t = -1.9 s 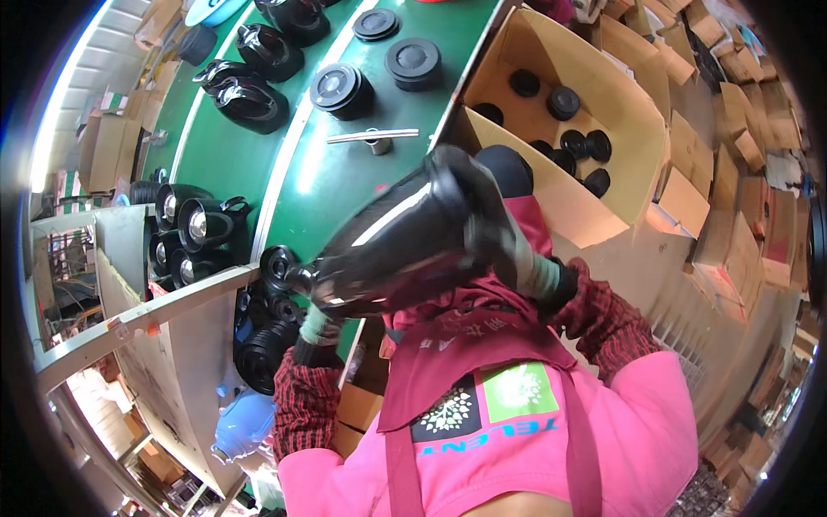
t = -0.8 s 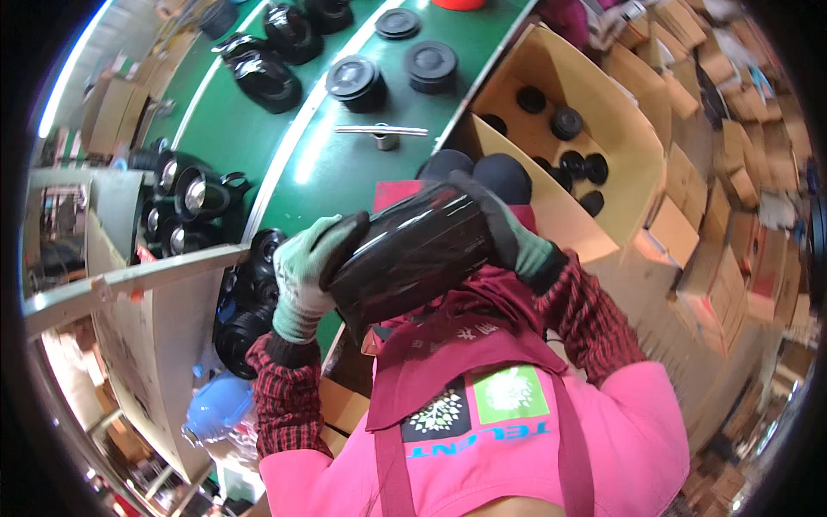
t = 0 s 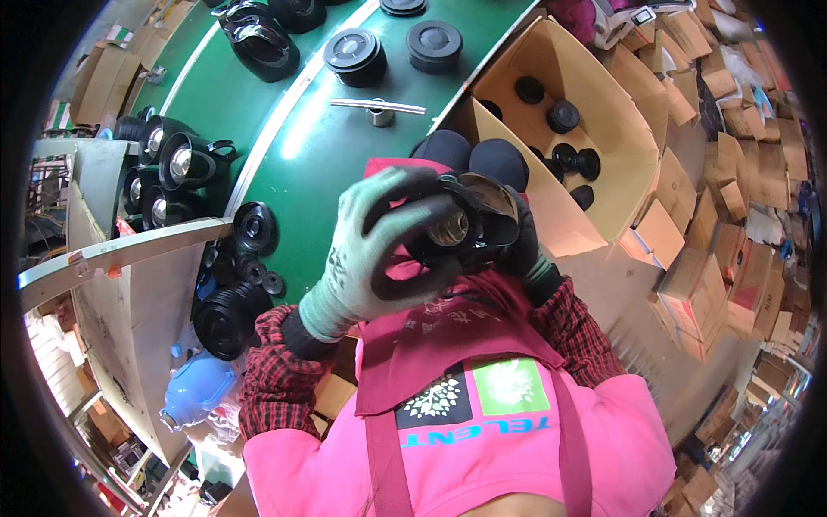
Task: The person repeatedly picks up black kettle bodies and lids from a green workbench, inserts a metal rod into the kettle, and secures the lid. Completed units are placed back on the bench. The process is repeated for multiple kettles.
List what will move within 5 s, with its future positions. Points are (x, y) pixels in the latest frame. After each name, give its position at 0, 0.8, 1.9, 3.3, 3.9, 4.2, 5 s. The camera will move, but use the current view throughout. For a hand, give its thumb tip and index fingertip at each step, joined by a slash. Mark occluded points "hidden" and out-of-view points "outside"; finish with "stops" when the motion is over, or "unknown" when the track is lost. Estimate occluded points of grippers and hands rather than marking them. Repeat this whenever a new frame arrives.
black kettle body: (465, 226) (486, 225) (462, 248) stops
metal T-handle wrench: (379, 110) (379, 110) (467, 164) hidden (431, 189) (423, 201) (446, 203)
round black kettle lid: hidden (501, 175) (461, 213) stops
left hand: (442, 273)/(442, 203) (443, 264)/(435, 208) (452, 165)/(445, 151) (435, 175)/(454, 158) (428, 162)/(421, 163) (418, 202)/(415, 183) (438, 206)/(457, 199)
right hand: (494, 209)/(475, 188) (501, 209)/(497, 165) (479, 164)/(467, 144) (452, 214)/(450, 207) (425, 143)/(420, 138) (403, 146)/(418, 156) (434, 218)/(430, 236)

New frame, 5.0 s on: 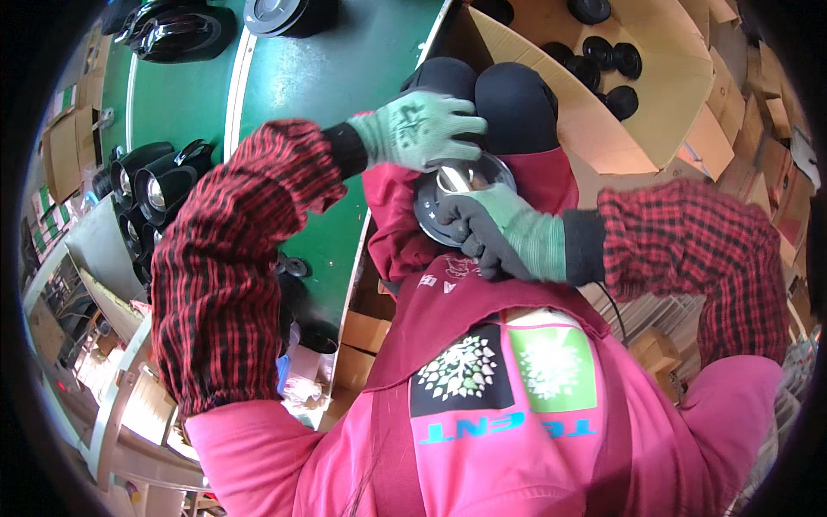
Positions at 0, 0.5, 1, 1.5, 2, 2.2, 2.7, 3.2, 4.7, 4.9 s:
black kettle body: (486, 221) (486, 221) (456, 292) (492, 278) (492, 278) (492, 278) (492, 278) (453, 273) (174, 91) (174, 91)
black kettle body: (171, 181) (171, 181) (171, 181) (171, 181) (171, 181) (171, 181) (171, 181) (171, 181) (353, 174) (367, 207)
metal T-handle wrench: (455, 181) (509, 70) (366, 27) (500, 103) (482, 129) (455, 127) (471, 155) (378, 35) (363, 49) (363, 49)
round black kettle lid: (463, 198) (463, 198) (460, 245) (493, 241) (493, 241) (493, 241) (493, 241) (438, 238) hidden hidden
left hand: (449, 165)/(472, 151) (453, 143)/(437, 65) (453, 289)/(464, 265) (456, 215)/(439, 204) (471, 151)/(463, 121) (432, 165)/(434, 121) (438, 150)/(476, 129) (477, 247)/(483, 198) (368, 231)/(361, 202) (379, 238)/(374, 209)
right hand: (444, 193)/(443, 217) (526, 128)/(531, 117) (376, 48)/(401, 38) (539, 136)/(529, 108) (501, 128)/(483, 103) (484, 128)/(473, 106) (502, 179)/(507, 153) (399, 45)/(400, 15) (422, 190)/(405, 131) (452, 233)/(424, 192)

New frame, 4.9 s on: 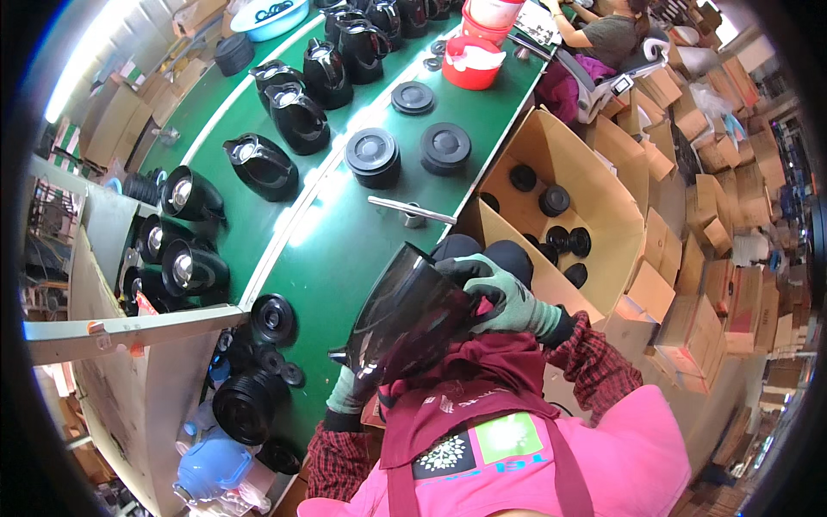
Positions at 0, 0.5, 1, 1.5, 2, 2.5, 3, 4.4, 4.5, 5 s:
black kettle body: (403, 317) (379, 315) (376, 302) (412, 312) (445, 323) (453, 328) (456, 324) (498, 318) (496, 323) (510, 336)
round black kettle lid: (445, 143) (444, 145) (441, 181) (478, 278) (503, 303) (524, 312) (519, 302) hidden hidden hidden
left hand: (387, 359)/(389, 333) (374, 341)/(374, 317) (366, 344)/(363, 321) (366, 336)/(360, 313) (391, 317)/(384, 290) (386, 340)/(378, 303) (392, 326)/(379, 290) (498, 370)/(503, 318) (485, 367)/(496, 324) (512, 371)/(515, 329)
right hand: (467, 336)/(458, 302) (429, 172)/(437, 122) (453, 199)/(432, 152) (485, 301)/(459, 250) (494, 271)/(465, 257) (531, 292)/(491, 256) (512, 291)/(489, 256) (479, 324)/(476, 298) (477, 319)/(473, 297) (485, 352)/(489, 299)

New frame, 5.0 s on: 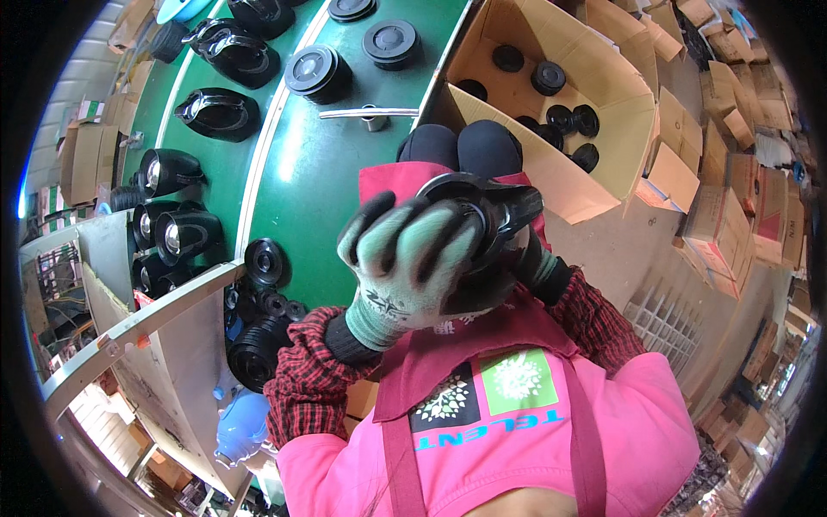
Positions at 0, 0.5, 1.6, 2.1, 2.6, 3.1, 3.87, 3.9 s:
black kettle body: (478, 233) (470, 235) (461, 243) stops
metal T-handle wrench: (372, 115) (372, 115) (449, 177) (429, 185) (403, 211) (410, 207) (425, 218) (425, 218)
round black kettle lid: hidden (462, 195) (427, 229) stops
left hand: (486, 277)/(472, 224) (464, 244)/(424, 175) (430, 175)/(435, 159) (436, 130)/(431, 102) (445, 204)/(442, 206) (404, 212)/(408, 187) (421, 207)/(440, 196) (427, 205)/(445, 195)
right hand: (470, 253)/(465, 190) (452, 201)/(444, 168) (477, 171)/(456, 146) (367, 217)/(351, 147) (390, 165)/(386, 157) (410, 189)/(426, 172) (407, 242)/(416, 247) (401, 240)/(408, 247)

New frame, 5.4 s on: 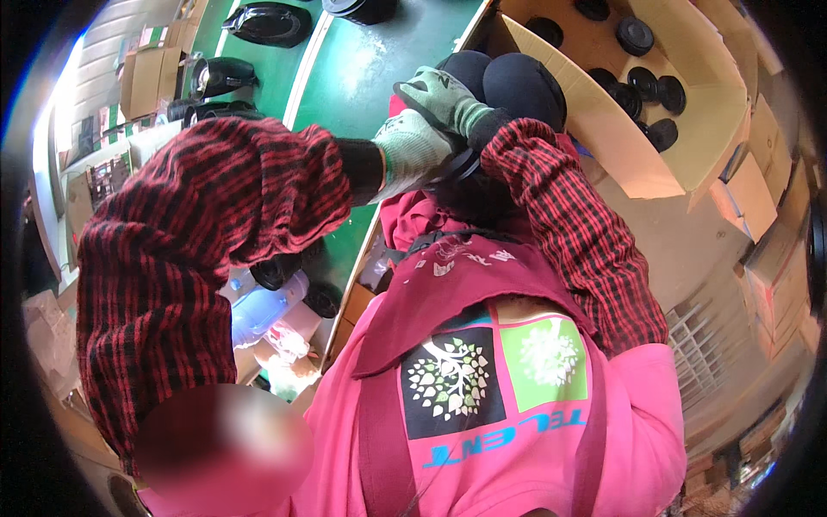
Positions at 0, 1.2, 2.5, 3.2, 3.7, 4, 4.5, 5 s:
black kettle body: (472, 196) (409, 130) (286, 0) outside stops
black kettle body: (224, 76) (224, 76) (220, 65) (367, 93) (441, 177) (414, 183) (413, 169) (381, 149)
round black kettle lid: outside outside outside outside outside outside (454, 12) (413, 87)
stack of black lids: outside outside outside outside outside outside (454, 29) (457, 11)
left hand: (454, 141)/(431, 131) (364, 148)/(348, 129) (246, 55)/(217, 58) (335, 160)/(313, 110) (398, 205)/(388, 150) (360, 204)/(376, 178) (394, 192)/(410, 175) (384, 183)/(404, 164)
right hand: (390, 90)/(407, 92) (443, 52)/(448, 21) (309, 12)/outside (397, 107)/(389, 57) (467, 122)/(485, 129) (443, 49)/(470, 82) (445, 43)/outside (440, 180)/(413, 30)

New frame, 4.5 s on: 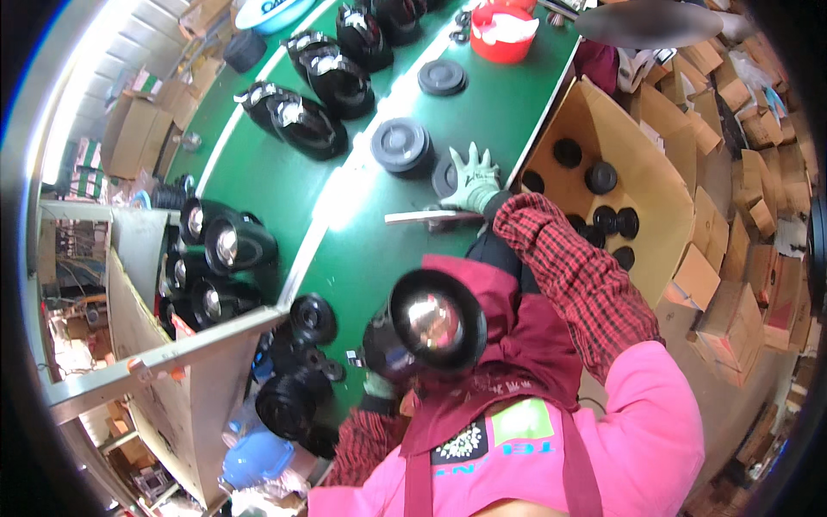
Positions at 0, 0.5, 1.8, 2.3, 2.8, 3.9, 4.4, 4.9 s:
black kettle body: (420, 330) (427, 338) (486, 353) (497, 359) (496, 350) (569, 332) (516, 348) (512, 354)
metal T-handle wrench: (433, 218) (433, 218) (433, 218) (433, 218) (433, 218) (433, 218) (439, 206) (513, 300)
round black kettle lid: (455, 178) (493, 314) hidden (576, 343) (568, 333) (632, 294) (515, 310) (512, 321)
left hand: (404, 350)/(413, 332) (404, 347)/(416, 327) (415, 302)/(412, 268) (387, 353)/(397, 328) (415, 338)/(414, 307) (491, 391)/(506, 368) (439, 218)/(431, 195) (502, 307)/(516, 270)
right hand: (441, 205)/(452, 147) (488, 367)/(479, 254) (520, 296)/(519, 251) (559, 361)/(555, 314) (554, 309)/(534, 277) (599, 290)/(588, 264) (525, 271)/(516, 253) (588, 266)/(547, 285)

